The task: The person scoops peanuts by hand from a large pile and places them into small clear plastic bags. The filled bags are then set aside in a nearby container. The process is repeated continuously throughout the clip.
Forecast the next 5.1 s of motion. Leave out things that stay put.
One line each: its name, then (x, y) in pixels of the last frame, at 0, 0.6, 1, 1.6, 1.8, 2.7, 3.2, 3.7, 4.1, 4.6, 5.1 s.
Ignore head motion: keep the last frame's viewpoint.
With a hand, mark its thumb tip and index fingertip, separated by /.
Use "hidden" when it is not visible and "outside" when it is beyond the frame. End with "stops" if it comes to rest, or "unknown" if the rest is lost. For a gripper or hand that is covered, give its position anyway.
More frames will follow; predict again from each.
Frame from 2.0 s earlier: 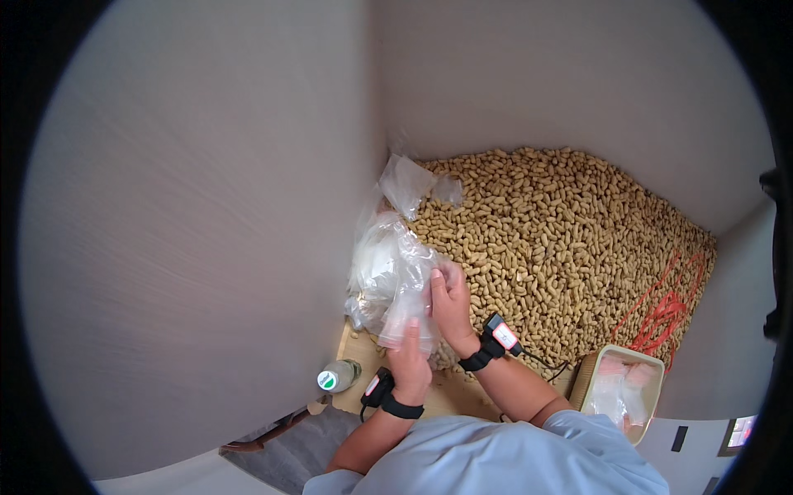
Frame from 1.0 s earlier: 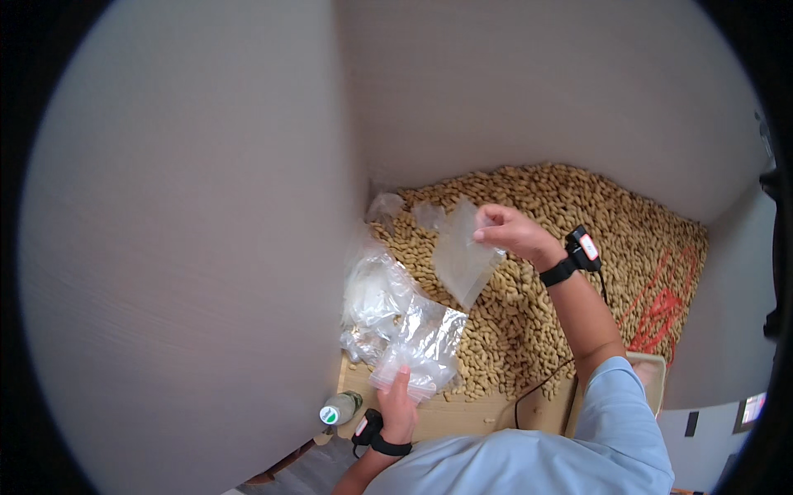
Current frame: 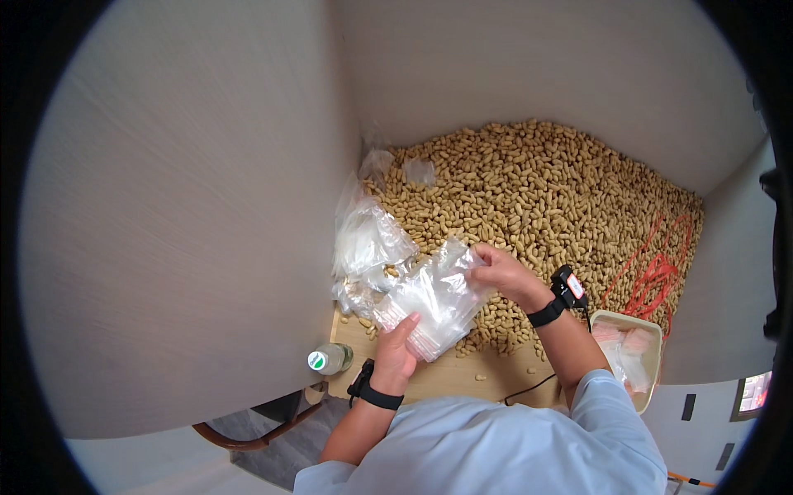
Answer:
bundle of clear zip bags: (425, 309) (406, 316) (425, 307) (415, 312) (413, 315) (388, 294) (397, 299) (401, 312) (406, 310) (412, 303) (408, 302)
clear zip bag: hidden (417, 173) (417, 173) (421, 173) (417, 174) (453, 257) (415, 304) hidden hidden hidden hidden
few clear zip bags: (419, 172) (419, 172) (419, 172) (419, 172) (419, 172) (419, 172) (419, 172) (421, 174) (443, 203) (484, 193) (426, 274)
left hand: (411, 314)/(409, 294) (392, 330)/(387, 313) (409, 322)/(403, 305) (404, 322)/(398, 305) (404, 326)/(398, 310) (400, 306)/(391, 293) (417, 310)/(404, 292) (396, 327)/(386, 312) (404, 325)/(395, 309) (405, 317)/(395, 299) (376, 309)/(387, 286)
right hand: (470, 271)/(468, 265) (433, 184)/(431, 181) (427, 178)/(430, 160) (443, 169)/(434, 164) (435, 179)/(432, 166) (461, 242)/(460, 238) (409, 274)/(402, 271) (434, 190)/(429, 165) (457, 206)/(442, 200) (501, 178)/(480, 175) (444, 270)/(430, 254)

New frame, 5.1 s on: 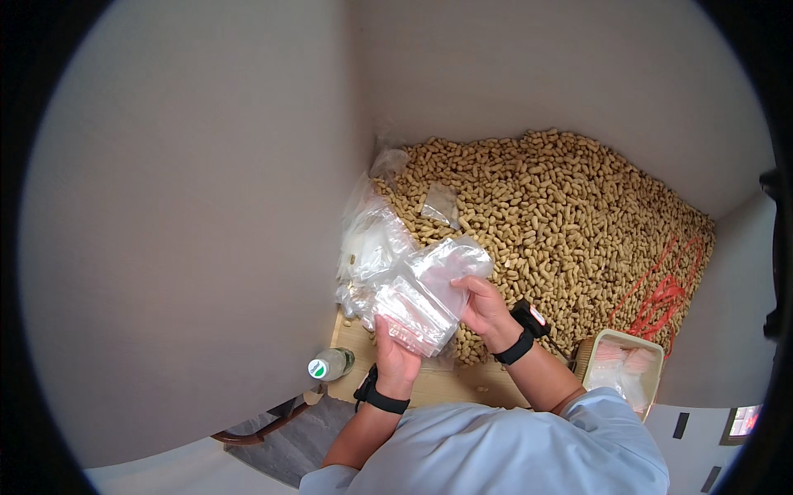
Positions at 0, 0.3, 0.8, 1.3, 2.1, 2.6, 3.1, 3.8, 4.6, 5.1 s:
bundle of clear zip bags: (415, 312) (400, 308) (380, 315) (412, 302) (473, 337) (632, 443) (630, 403) (603, 386) (604, 376) (604, 376)
clear zip bag: (440, 205) (440, 205) (449, 207) (439, 261) hidden hidden hidden hidden hidden hidden
thin bundle of clear zip bags: (377, 241) (377, 241) (377, 241) (377, 241) (377, 241) (377, 241) (377, 241) (377, 241) (384, 241) (442, 218)
left hand: (381, 318)/(394, 294) (401, 319)/(391, 296) (383, 326)/(368, 304) (417, 307)/(408, 286) (427, 324)/(428, 304) (538, 416)/(558, 403) (603, 372)/(611, 357) (588, 405)/(595, 393) (411, 341)/(394, 313) (415, 318)/(401, 294)
right hand: (455, 282)/(441, 263) (446, 279)/(437, 256) (448, 192)/(445, 187) (472, 239)/(461, 234) (440, 324)/(461, 287) (556, 441)/(575, 366) (598, 399)/(606, 379) (597, 396)/(613, 375) (384, 281)/(374, 246) (462, 208)/(443, 209)

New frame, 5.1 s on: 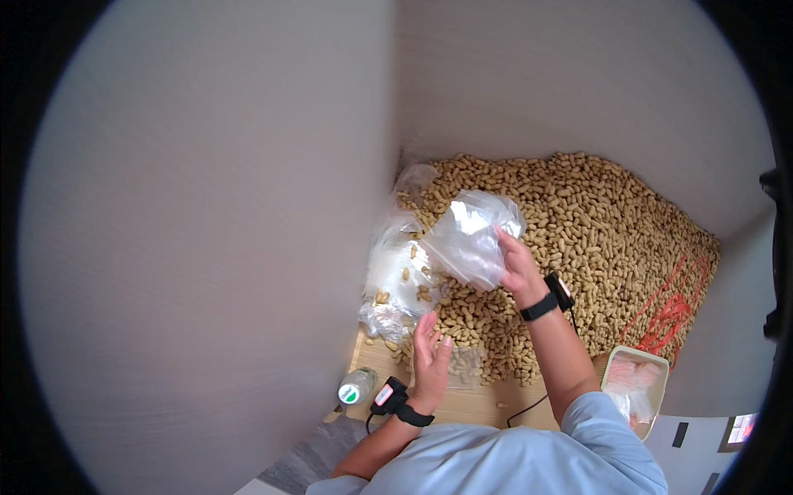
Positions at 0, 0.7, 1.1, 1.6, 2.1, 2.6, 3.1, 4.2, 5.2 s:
thin bundle of clear zip bags: (472, 238) (473, 357) (459, 360) (437, 365) (442, 356) (430, 349) (421, 360) (429, 367) hidden
thick stack of clear zip bags: (400, 270) (400, 270) (400, 270) (400, 277) (468, 241) (462, 248) (471, 319) (450, 308) (484, 376)
left hand: (445, 339)/(429, 314) (468, 347)/(469, 343) (446, 363)/(439, 352) (433, 368)/(424, 357) (437, 357)/(430, 345) (424, 352)/(413, 337) (417, 353)/(408, 339) (429, 372)/(425, 364) (453, 349)/(463, 339)
right hand: (493, 228)/(472, 228) (473, 363)/(465, 298) (473, 318)/(470, 313) (407, 263)/(409, 239) (484, 223)/(484, 204) (486, 234)/(481, 223) (510, 323)/(504, 321) (464, 308)/(455, 280) (485, 356)/(464, 351)

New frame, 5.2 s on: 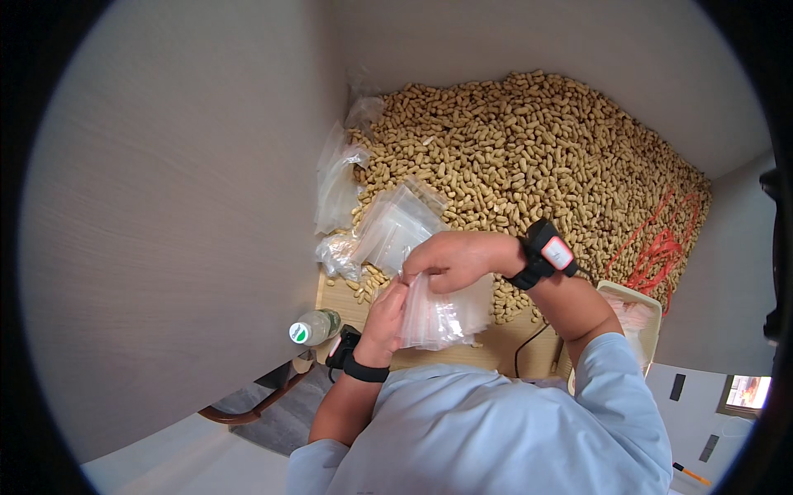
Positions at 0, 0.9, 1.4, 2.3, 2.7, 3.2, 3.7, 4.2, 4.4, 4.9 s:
thick stack of clear zip bags: (444, 309) (327, 262) (360, 281) (394, 284) (407, 291) (424, 296) (492, 347) (612, 371) (619, 356) (612, 344)
clear zip bag: hidden (433, 310) (433, 301) (408, 290) hidden hidden hidden hidden hidden hidden
clear zip bag: hidden hidden hidden hidden (472, 253) (470, 285) hidden hidden hidden hidden
left hand: (406, 280)/(420, 271) (326, 299)/(295, 278) (360, 307)/(340, 289) (408, 302)/(386, 274) (398, 301)/(384, 273) (402, 304)/(404, 285) (479, 332)/(495, 310) (635, 370)/(635, 343) (636, 340)/(644, 316) (630, 352)/(639, 338)
right hand: (438, 285)/(414, 280) (450, 278)/(448, 252) (470, 294)/(461, 286) (409, 287)/(427, 247) (485, 253)/(492, 233) (482, 288)/(478, 261) (507, 359)/(550, 294) (632, 389)/(631, 351) (644, 360)/(641, 346) (629, 351)/(645, 333)

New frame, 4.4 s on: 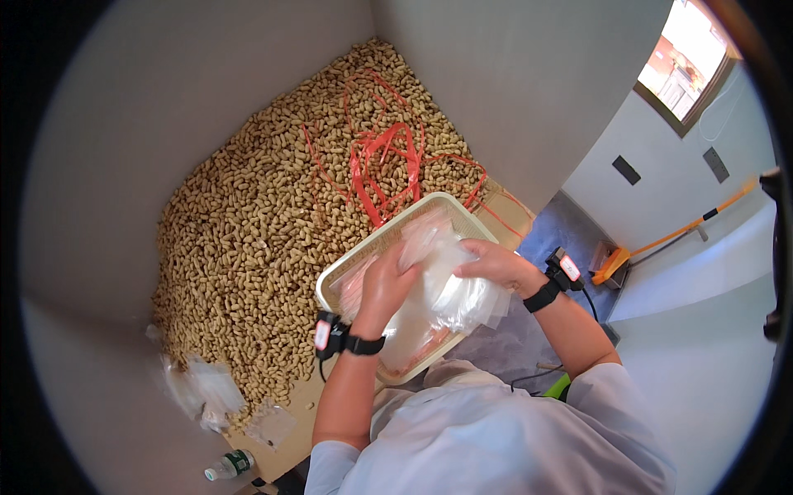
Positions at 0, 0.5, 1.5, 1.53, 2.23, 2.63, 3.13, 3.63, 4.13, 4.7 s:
thick stack of clear zip bags: (444, 287) (426, 283) (387, 291) stops
small stack of clear zip bags: (216, 386) (216, 386) (216, 381) (216, 379) (224, 377) (225, 376) (224, 382) (205, 393) (218, 406) (212, 416)
clear zip bag with a few peanuts: (204, 353) (204, 353) (204, 353) (204, 353) (205, 363) (202, 360) (194, 359) (176, 333) (172, 343) (182, 373)
left hand: (420, 268)/(406, 239) (418, 291)/(409, 270) (232, 389)/(213, 388) (231, 389)/(212, 388) (222, 380)/(205, 376) (220, 378)/(209, 371) (218, 385)/(210, 384) (203, 404)/(202, 407) (207, 409)/(194, 402) (192, 398)/(198, 404)
right hand: (454, 271)/(447, 257) (472, 257)/(465, 226) (219, 379)/(209, 370) (216, 375)/(205, 366) (205, 354)/(204, 353) (204, 342)/(200, 343) (199, 335)/(191, 325) (175, 317)/(168, 315) (162, 319)/(157, 309) (189, 338)/(189, 336)

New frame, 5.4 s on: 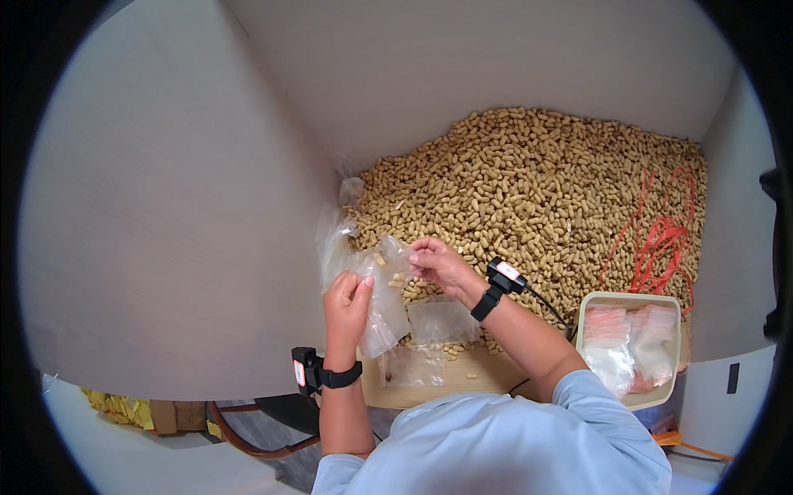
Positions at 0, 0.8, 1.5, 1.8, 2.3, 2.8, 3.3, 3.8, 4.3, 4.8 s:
small stack of clear zip bags: (382, 316) (374, 313) (366, 313) (376, 301) (379, 284) (378, 296) (376, 301) (383, 302) (378, 313) (380, 321)
clear zip bag with a few peanuts: (383, 264) (379, 268) (379, 257) (377, 246) (375, 218) (373, 227) (363, 250) (375, 248) (381, 268) (384, 268)
left hand: (369, 280)/(357, 295) (378, 281)/(367, 286) (352, 273)/(342, 289) (352, 268)/(344, 287) (348, 242)/(341, 260) (354, 252)/(345, 272) (355, 254)/(345, 273) (360, 261)/(352, 278) (358, 277)/(353, 294) (359, 282)/(359, 298)
right hand: (412, 253)/(411, 249) (395, 264)/(390, 252) (416, 238)/(415, 236) (399, 248)/(397, 255) (414, 199)/(423, 212) (416, 215)/(417, 221) (401, 228)/(401, 232) (410, 252)/(421, 251) (421, 241)/(427, 246) (412, 258)/(418, 257)

